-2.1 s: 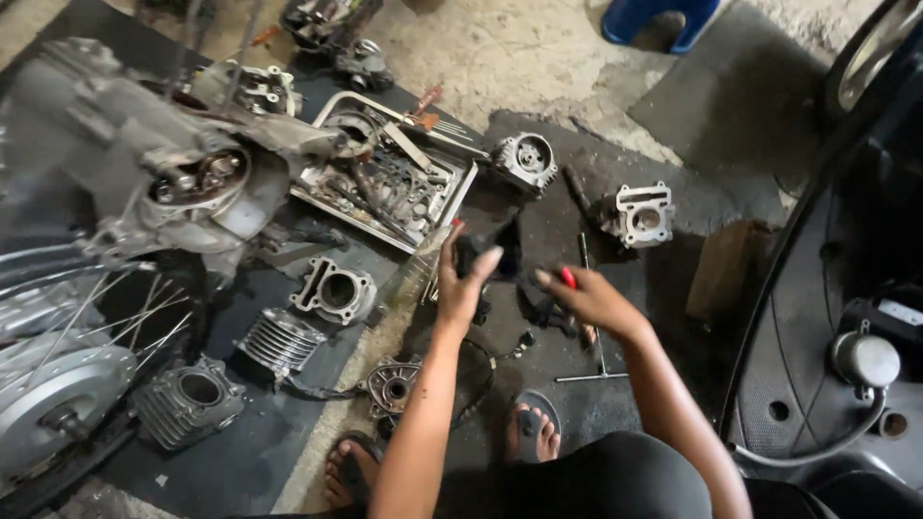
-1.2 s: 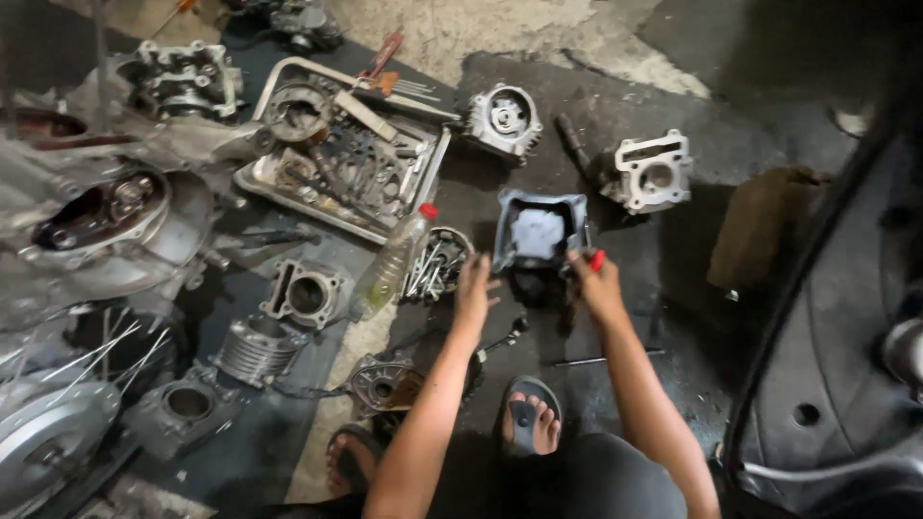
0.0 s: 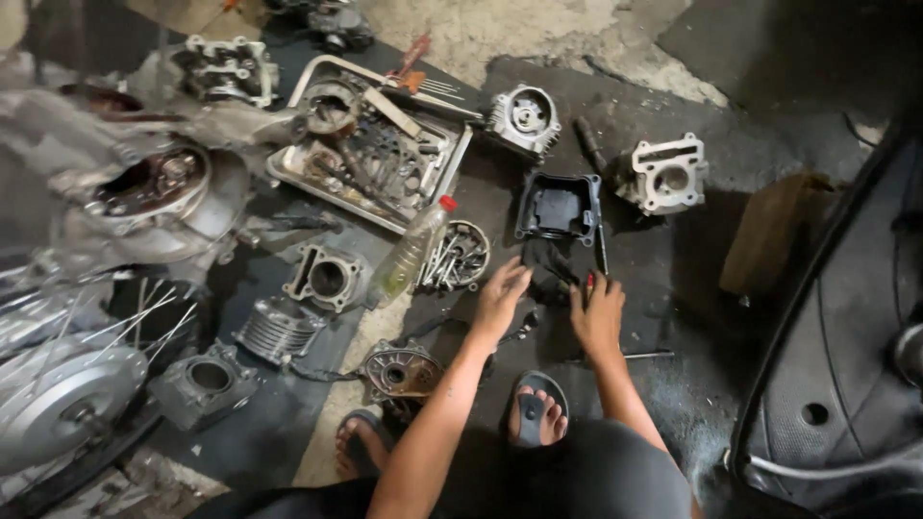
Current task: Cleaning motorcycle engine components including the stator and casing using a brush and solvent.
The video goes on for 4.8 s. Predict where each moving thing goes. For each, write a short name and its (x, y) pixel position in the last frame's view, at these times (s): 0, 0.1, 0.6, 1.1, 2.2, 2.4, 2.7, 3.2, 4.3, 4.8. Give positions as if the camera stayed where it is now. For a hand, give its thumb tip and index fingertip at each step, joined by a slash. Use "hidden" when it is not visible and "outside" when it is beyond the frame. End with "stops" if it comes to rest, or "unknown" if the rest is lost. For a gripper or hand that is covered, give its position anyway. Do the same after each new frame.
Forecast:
red-tipped paintbrush: (587, 296) hidden hidden hidden (509, 480) stops
dark rag: (551, 274) (552, 271) (564, 280) (560, 265) (450, 261) (380, 241) (320, 229) (358, 266) (382, 145) (401, 147)
left hand: (530, 271)/(517, 257) (523, 266)/(527, 260) (513, 267)/(558, 235) (482, 252)/(495, 253) (372, 273)/(372, 269) (186, 278)/(238, 218) outside/(5, 80) outside/(74, 33) (169, 472)/(105, 194) outside/(222, 260)
right hand: (568, 288)/(590, 270) (559, 288)/(567, 266) (588, 256)/(548, 252) (548, 290)/(576, 264) (427, 311)/(419, 281) (308, 308)/(296, 265) (121, 315)/(89, 262) (260, 341)/(252, 288) (321, 295)/(314, 261) (288, 305)/(307, 280)

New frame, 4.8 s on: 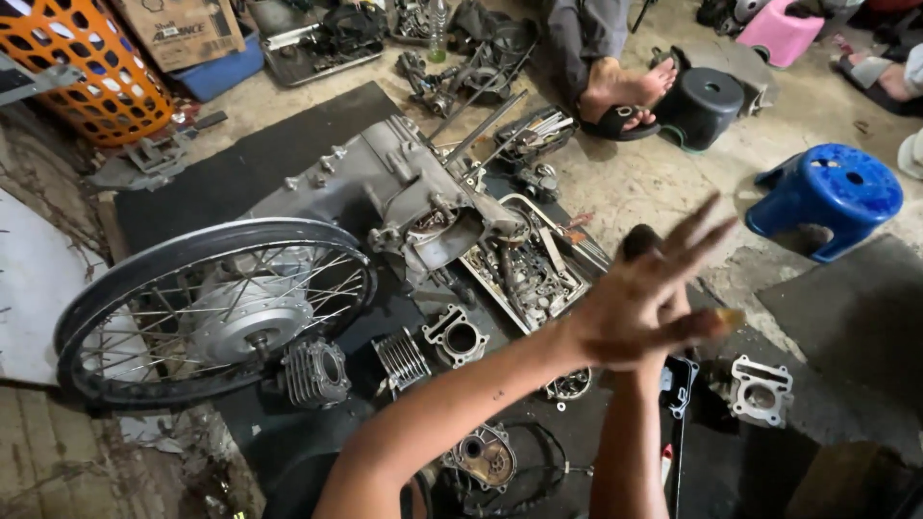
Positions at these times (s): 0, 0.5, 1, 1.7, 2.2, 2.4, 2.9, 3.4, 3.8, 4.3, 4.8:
dark rag: (639, 245) (630, 278) (596, 272) (636, 267) (612, 271) (589, 273) (603, 272) (597, 271) (589, 271) (567, 272) (641, 263)
left hand: (720, 317)/(738, 214) (657, 255)/(678, 174) (603, 225)/(648, 147) (616, 260)/(656, 178) (598, 241)/(652, 170) (586, 222)/(630, 146) (615, 246)/(650, 164) (599, 219)/(640, 146) (545, 181)/(601, 142) (516, 173)/(575, 142) (623, 241)/(641, 181)
right hand: (603, 279)/(604, 276) (597, 282)/(606, 250) (591, 262)/(598, 243) (623, 254)/(629, 233) (620, 249)/(625, 229) (592, 254)/(598, 237) (599, 261)/(604, 242) (601, 254)/(613, 237) (590, 254)/(593, 237) (563, 264)/(567, 245) (640, 250)/(649, 237)

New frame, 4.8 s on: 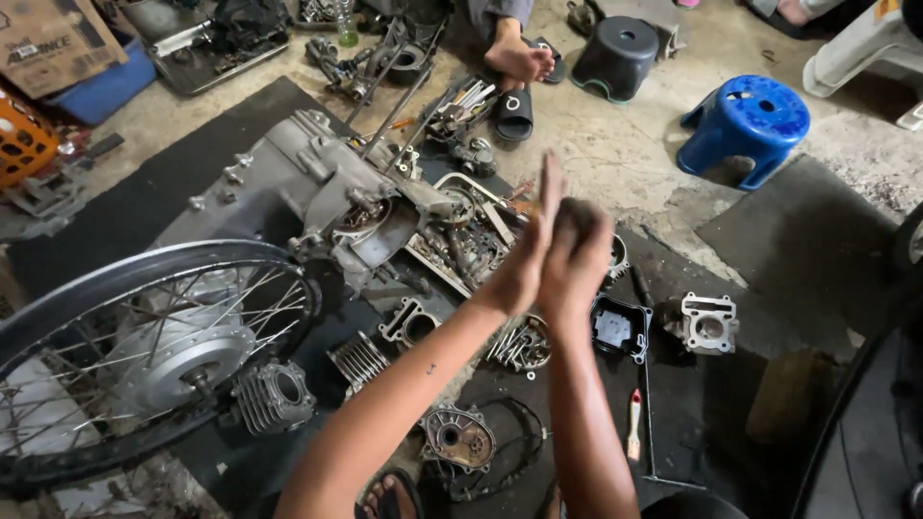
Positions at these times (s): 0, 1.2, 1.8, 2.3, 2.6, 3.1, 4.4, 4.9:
dark rag: (573, 231) (604, 229) (586, 231) (579, 219) (590, 229) (596, 234) (571, 250) (566, 221)
left hand: (543, 214)/(555, 149) (603, 263)/(595, 185) (591, 236)/(595, 185) (586, 238)/(586, 189) (610, 262)/(601, 207) (619, 266)/(606, 209) (559, 209)/(571, 179) (601, 214)/(589, 189)
right hand: (569, 217)/(576, 203) (589, 223)/(598, 204) (586, 212)/(585, 209) (575, 213)/(581, 203) (602, 208)/(622, 200) (598, 209)/(599, 216) (564, 226)/(567, 224) (619, 224)/(581, 232)

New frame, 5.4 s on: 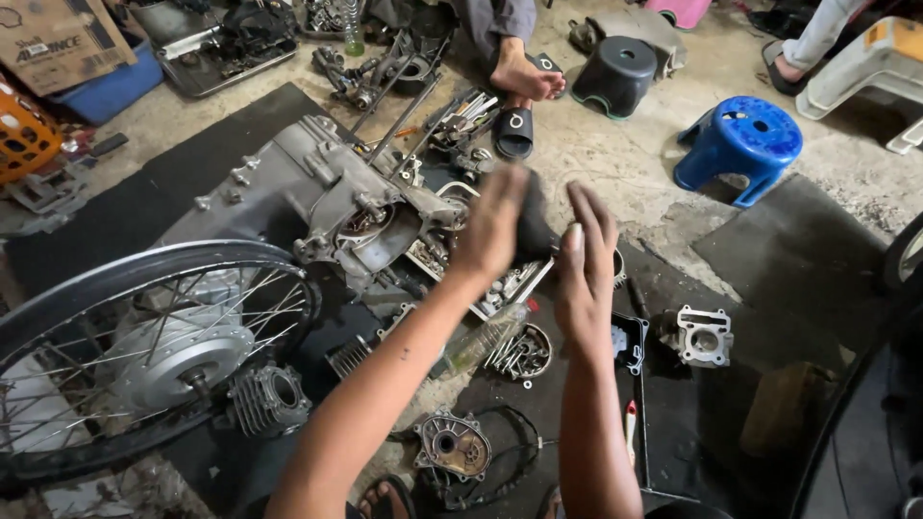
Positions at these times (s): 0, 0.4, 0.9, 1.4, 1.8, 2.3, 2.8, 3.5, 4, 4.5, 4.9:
dark rag: (531, 221) (536, 220) (585, 247) (542, 215) (567, 233) (595, 257) (541, 227) (523, 200) (538, 210) (602, 253) (580, 336)
left hand: (531, 173)/(544, 178) (534, 174)/(544, 185) (619, 235)/(589, 209) (568, 185)/(537, 172) (580, 225)/(569, 232) (604, 230)/(589, 245) (540, 191)/(538, 197) (517, 163)/(514, 171) (539, 175)/(530, 178) (606, 248)/(590, 243) (587, 277)/(572, 274)
right hand: (571, 230)/(560, 187) (534, 250)/(522, 217) (702, 270)/(643, 180) (656, 280)/(588, 188) (691, 275)/(622, 180) (690, 281)/(636, 188) (612, 271)/(559, 196) (557, 277)/(542, 205) (558, 254)/(553, 212) (602, 252)/(600, 244) (574, 323)/(586, 332)

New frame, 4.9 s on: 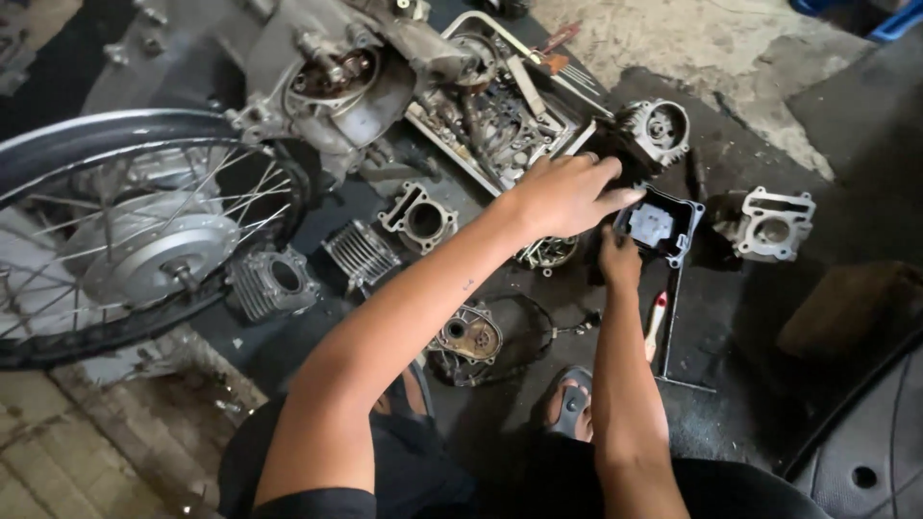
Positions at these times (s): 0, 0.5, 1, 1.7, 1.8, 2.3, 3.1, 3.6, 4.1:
red-tipped paintbrush: (653, 330) (653, 330) (653, 330) (653, 330) (653, 330) (653, 330) (669, 316) (566, 207) (474, 246)
dark rag: (613, 242) (589, 269) stops
round stator casing with wiring: (467, 334) (467, 334) (467, 334) (479, 326) (477, 318) (482, 310) (469, 289) (469, 289) (465, 273)
left hand: (629, 193)/(611, 183) (592, 218)/(585, 188) (433, 315)/(421, 303) (465, 344)/(440, 322) (466, 333)/(442, 309) (469, 330)/(443, 300) (444, 338)/(428, 316) (419, 321)/(410, 310) (424, 304)/(411, 281)
right hand: (608, 227)/(621, 236) (576, 265)/(603, 256) (467, 288)/(477, 285) (463, 287)/(481, 291) (461, 276)/(479, 280) (507, 286)/(509, 274) (663, 336)/(683, 309) (563, 247)/(556, 225) (460, 265)/(465, 262)

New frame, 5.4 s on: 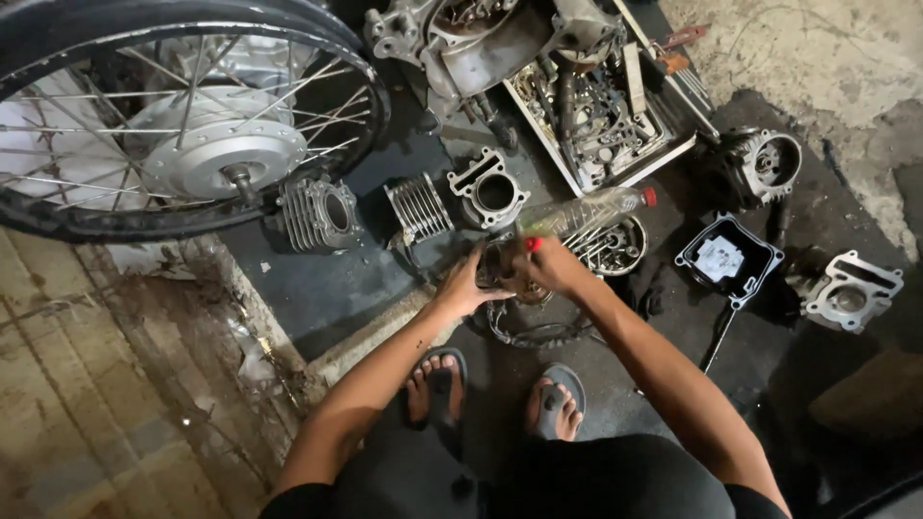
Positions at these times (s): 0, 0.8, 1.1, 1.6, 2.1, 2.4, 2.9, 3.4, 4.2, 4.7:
red-tipped paintbrush: (524, 259) (535, 255) (554, 254) (559, 252) (531, 261) (539, 252) (538, 254) (544, 266) (538, 275) (528, 277)
left hand: (511, 294)/(481, 245) (502, 297)/(488, 241) (504, 295)/(488, 242) (505, 291)/(489, 241) (505, 291)/(488, 243) (506, 289)/(488, 242) (502, 295)/(490, 242) (490, 293)/(471, 260) (507, 330)/(499, 323) (509, 330)/(501, 326)
right hand: (504, 269)/(508, 264) (515, 263)/(521, 261) (538, 267)/(550, 269) (538, 261)/(545, 259) (514, 262)/(521, 259) (520, 257)/(526, 258) (513, 267)/(521, 268) (523, 284)/(525, 285) (517, 287)/(532, 288) (515, 289)/(538, 293)

